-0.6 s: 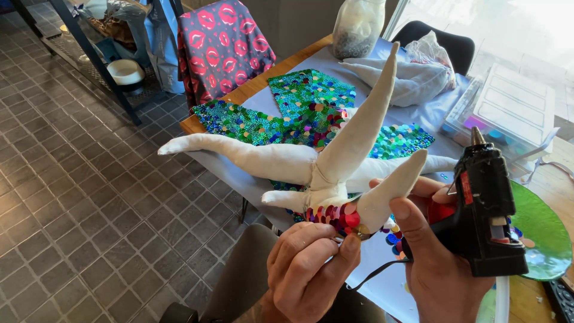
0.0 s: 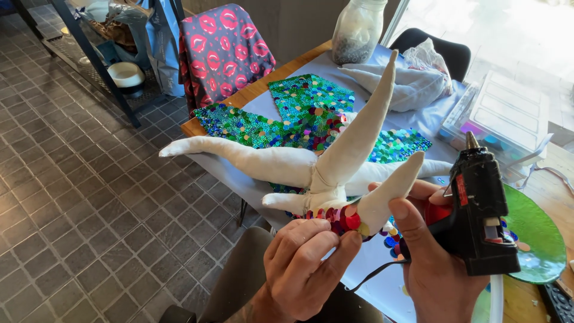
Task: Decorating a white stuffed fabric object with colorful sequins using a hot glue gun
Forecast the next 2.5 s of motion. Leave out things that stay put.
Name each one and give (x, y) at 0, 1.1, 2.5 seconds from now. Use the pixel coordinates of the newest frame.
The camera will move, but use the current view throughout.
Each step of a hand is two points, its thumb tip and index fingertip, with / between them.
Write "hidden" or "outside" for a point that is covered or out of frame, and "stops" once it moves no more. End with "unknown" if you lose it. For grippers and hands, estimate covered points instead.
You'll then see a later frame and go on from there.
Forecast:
black hot glue gun: (475, 208) (472, 212) (516, 318)
left hand: (358, 236)/(351, 238) (363, 232)/(343, 182) (419, 270)/(422, 256)
right hand: (401, 204)/(433, 203) (397, 206)/(423, 205) (486, 293)/(484, 297)

